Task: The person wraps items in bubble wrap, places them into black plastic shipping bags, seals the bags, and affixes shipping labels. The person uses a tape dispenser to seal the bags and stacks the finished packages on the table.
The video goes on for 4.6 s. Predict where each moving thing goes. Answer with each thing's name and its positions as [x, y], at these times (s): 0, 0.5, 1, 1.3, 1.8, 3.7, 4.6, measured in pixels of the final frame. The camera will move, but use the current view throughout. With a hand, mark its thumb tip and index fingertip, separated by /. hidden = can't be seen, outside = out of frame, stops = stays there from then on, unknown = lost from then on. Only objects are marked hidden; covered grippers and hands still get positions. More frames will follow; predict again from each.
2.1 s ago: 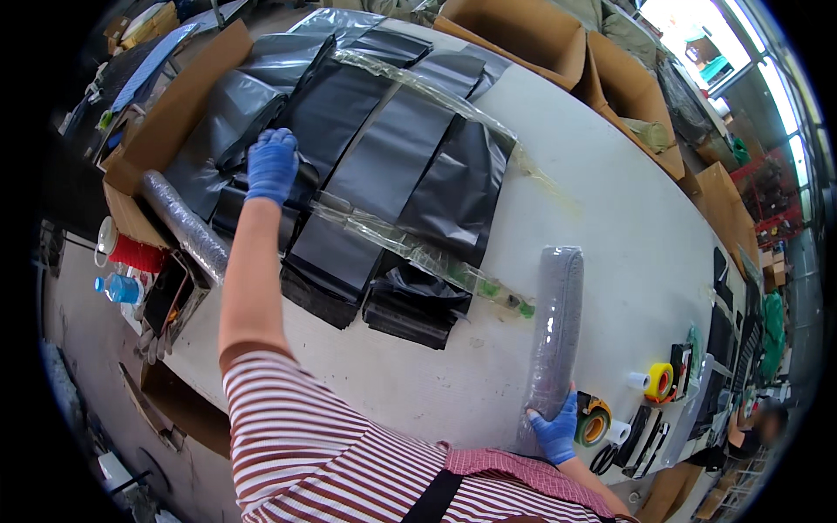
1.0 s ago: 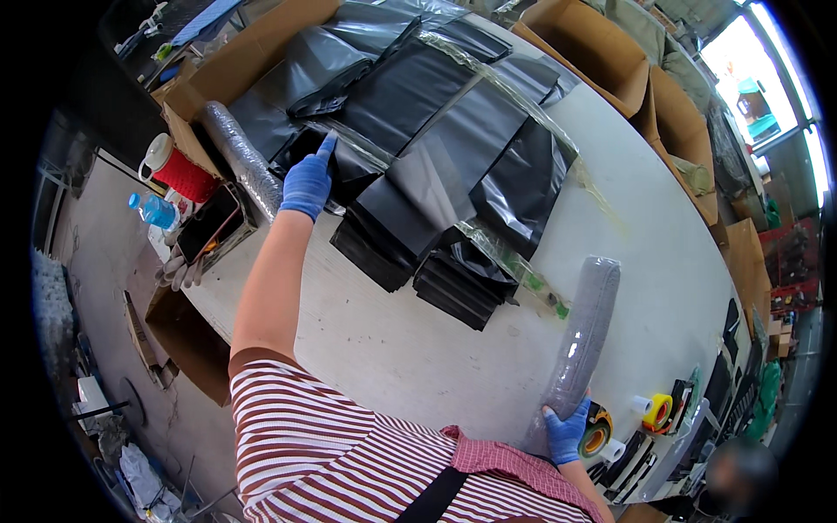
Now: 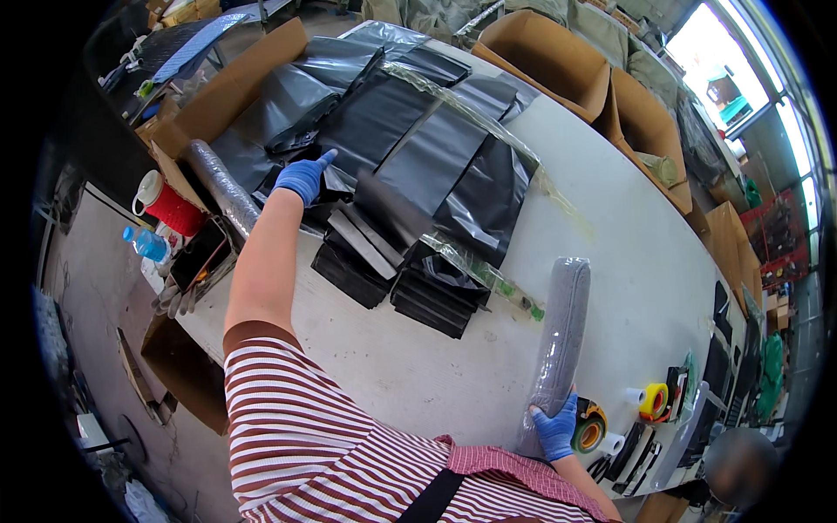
gray plastic-wrapped roll: [558, 353] [559, 349] [554, 357] [567, 367] [619, 425] [548, 455] [553, 457]
black plastic shipping bag: [357, 131] [346, 134] [305, 84] hidden [591, 263] [581, 289] [586, 308]
left hand: [309, 180]/[330, 148] [293, 184]/[297, 178] unknown
right hand: [533, 409]/[574, 386] [536, 404]/[575, 380] [538, 379]/[576, 357] [560, 387]/[584, 362] [598, 460]/[634, 429] [541, 487]/[573, 450] [544, 482]/[575, 447]

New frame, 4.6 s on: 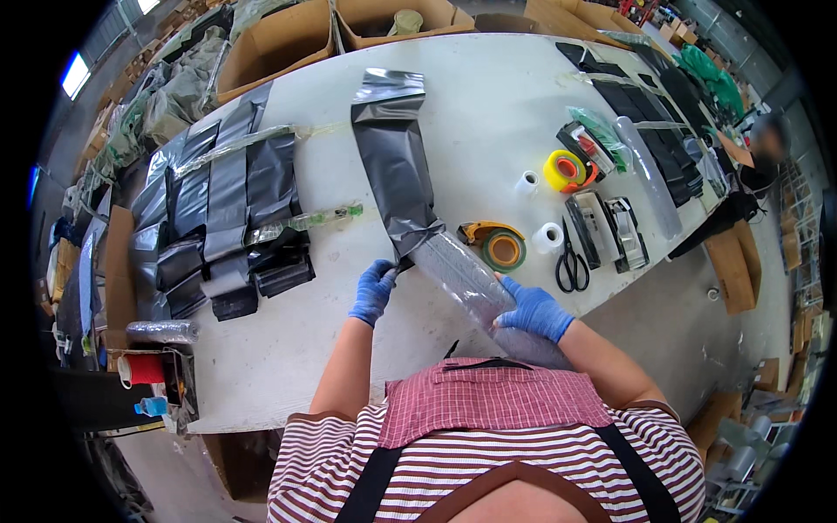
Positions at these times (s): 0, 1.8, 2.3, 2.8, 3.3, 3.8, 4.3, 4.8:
black plastic shipping bag: [395, 170] [399, 186] [399, 208] [383, 225] [379, 227] [403, 229] [411, 220] [416, 232]
left hand: [393, 268]/[392, 262] [447, 302]/[449, 308] [401, 304]/[406, 305] [390, 338]/[389, 335] [385, 335]/[385, 333] [410, 338]/[406, 333] [436, 337]/[434, 328] [434, 323]/[438, 326]
right hand: [498, 324]/[500, 271] [455, 280]/[453, 278] [474, 287]/[470, 290] [626, 241]/[623, 233] [624, 248]/[622, 245] [628, 232]/[625, 227] [445, 311]/[443, 309] [451, 342]/[444, 332]

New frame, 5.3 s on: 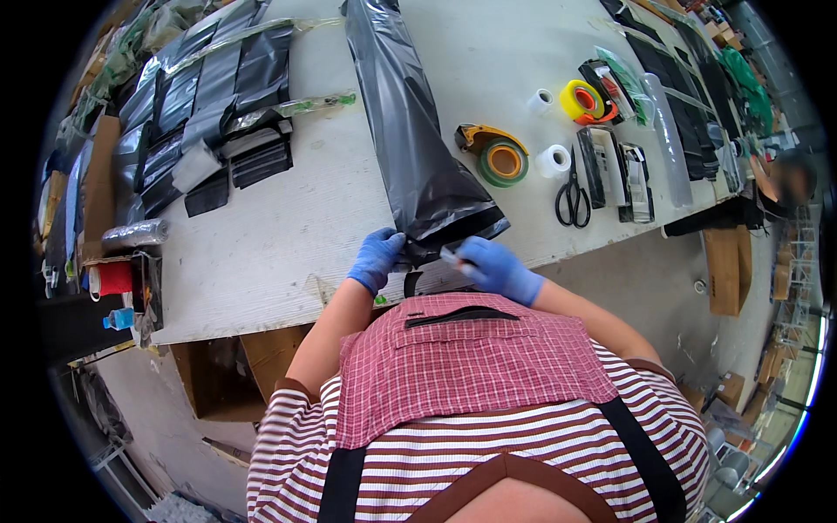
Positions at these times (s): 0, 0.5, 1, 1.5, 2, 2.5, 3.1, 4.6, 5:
black plastic shipping bag: [408, 131] [410, 126] [400, 140] [393, 147] [390, 138] [387, 129] [382, 152] [410, 158] [410, 158]
white shipping label: [603, 166] [603, 166] [603, 166] [603, 166] [603, 166] [603, 166] [587, 158] [540, 189] [530, 185]
left hand: [403, 233]/[408, 238] [381, 200]/[397, 168] [375, 221]/[387, 206] [367, 218]/[370, 218] [406, 211]/[390, 175] [411, 169]/[360, 144] [395, 203]/[352, 169] [546, 209]/[537, 204] [525, 216]/[521, 211]
right hand: [465, 269]/[466, 263] [539, 237]/[532, 219] [471, 218]/[467, 211] [440, 187]/[446, 191] [433, 189]/[434, 175] [418, 206]/[410, 189] [591, 175]/[591, 171] [563, 219]/[555, 210] [554, 220]/[540, 234]

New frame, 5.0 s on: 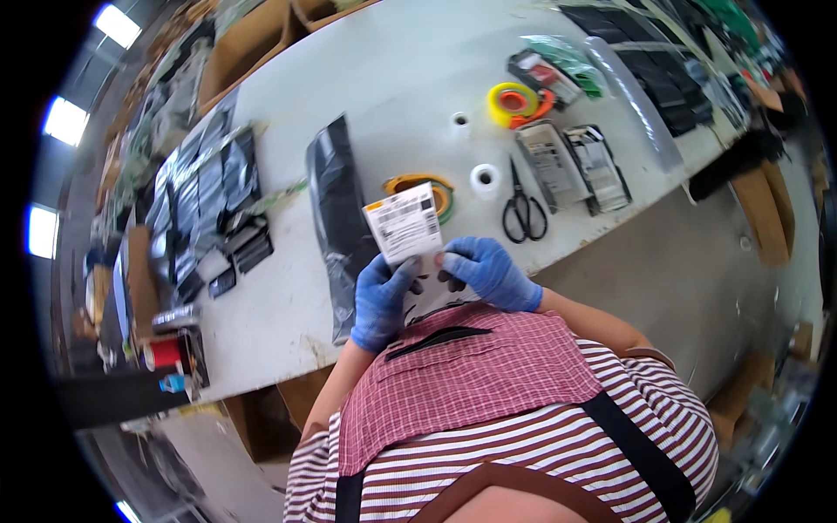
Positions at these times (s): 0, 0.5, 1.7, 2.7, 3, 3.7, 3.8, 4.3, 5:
black plastic shipping bag: [340, 222] [340, 222] [340, 222] [351, 215] [340, 224] [316, 240] [316, 240] [335, 239] [297, 230]
white shipping label: [407, 231] [365, 244] [323, 222] [337, 193] [321, 209] [304, 213] [304, 213] [322, 205] hidden
orange tape dispenser with green tape: [425, 194] [425, 194] [425, 194] [422, 199] [416, 205] [407, 276] [401, 276] [405, 246] [315, 271]
left hand: [415, 260]/[418, 254] [380, 269]/[390, 278] [297, 242]/[302, 240] [377, 215]/[361, 188] [374, 270]/[356, 229] [373, 272]/[397, 279] [367, 272]/[385, 281] [330, 260]/[312, 251] [333, 299]/[299, 283]
right hand: [443, 255]/[441, 271] [422, 271]/[416, 272] [547, 259]/[554, 257] [430, 190]/[424, 170] [427, 200]/[433, 193] [432, 293]/[423, 248] [423, 295]/[418, 248] [430, 255]/[422, 223] [346, 276]/[331, 245]

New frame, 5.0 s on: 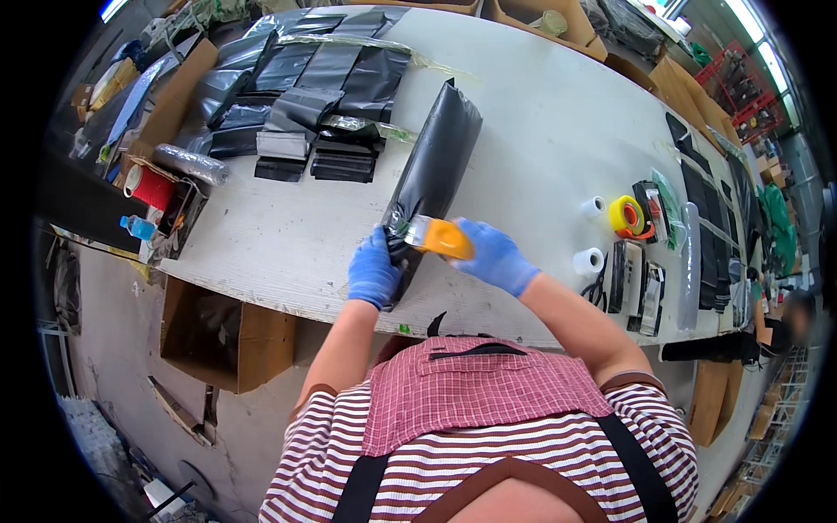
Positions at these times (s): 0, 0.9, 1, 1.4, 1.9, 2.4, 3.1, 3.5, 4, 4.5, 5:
black plastic shipping bag: [426, 183] [425, 180] [423, 179] [398, 173] [396, 164] [504, 108] hidden hidden hidden hidden hidden
white shipping label: hidden hidden hidden [428, 162] [410, 147] [495, 76] hidden hidden hidden hidden hidden
orange tape dispenser with green tape: [439, 238] [470, 250] [479, 259] [461, 257] [525, 249] stops
gray plastic-wrapped roll: [689, 265] [689, 265] [689, 265] [689, 265] [689, 265] [689, 265] [689, 265] [689, 265] [684, 265] [690, 259] [472, 162]
left hand: [405, 267]/[377, 228] [405, 249]/[379, 208] [396, 242]/[376, 209] [369, 227]/[368, 213] [394, 205]/[357, 172] [497, 144]/[488, 123] [391, 263]/[388, 255] [381, 272]/[380, 257] [382, 295]/[382, 279] [380, 266]/[373, 257] [306, 117]/[303, 110]
right hand: [456, 260]/[461, 224] [480, 273]/[479, 230] [488, 282]/[483, 241] [445, 252]/[452, 240] [526, 230]/[531, 218] [517, 209]/[506, 193] [583, 279]/[579, 274] [648, 270]/[651, 264] [675, 303]/[689, 306] [684, 280]/[679, 278] [485, 232]/[498, 213]

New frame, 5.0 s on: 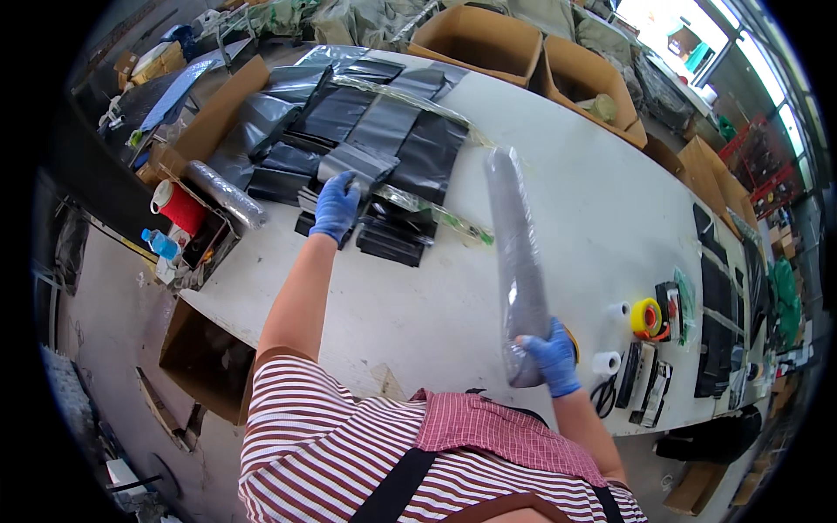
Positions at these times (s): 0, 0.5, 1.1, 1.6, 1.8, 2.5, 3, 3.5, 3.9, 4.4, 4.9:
gray plastic-wrapped roll: [519, 268] [492, 270] [498, 268] [498, 269] [497, 269] [499, 281] [563, 336] [518, 364] [505, 367] [517, 383] [526, 364]
black plastic shipping bag: [322, 124] [322, 124] [322, 124] [315, 138] [316, 139] [254, 22] [516, 204] [527, 209] [517, 207] [520, 199] [513, 188]
left hand: [355, 185]/[353, 174] [320, 139]/[323, 132] [276, 211]/[277, 210] [277, 190]/[272, 163] [268, 185]/[274, 173] [136, 32]/[132, 6] [453, 285]/[454, 284] [503, 274]/[509, 274] [493, 277]/[484, 281] [503, 294]/[499, 287] [500, 274]/[495, 265]
right hand: [523, 339]/[535, 318] [483, 345]/[520, 316] [488, 347]/[523, 317] [489, 345]/[524, 316] [489, 345]/[524, 315] [492, 303]/[516, 280] [551, 394]/[589, 353] [514, 430]/[546, 391] [510, 428]/[533, 393] [519, 407]/[522, 381] [523, 391]/[524, 371]

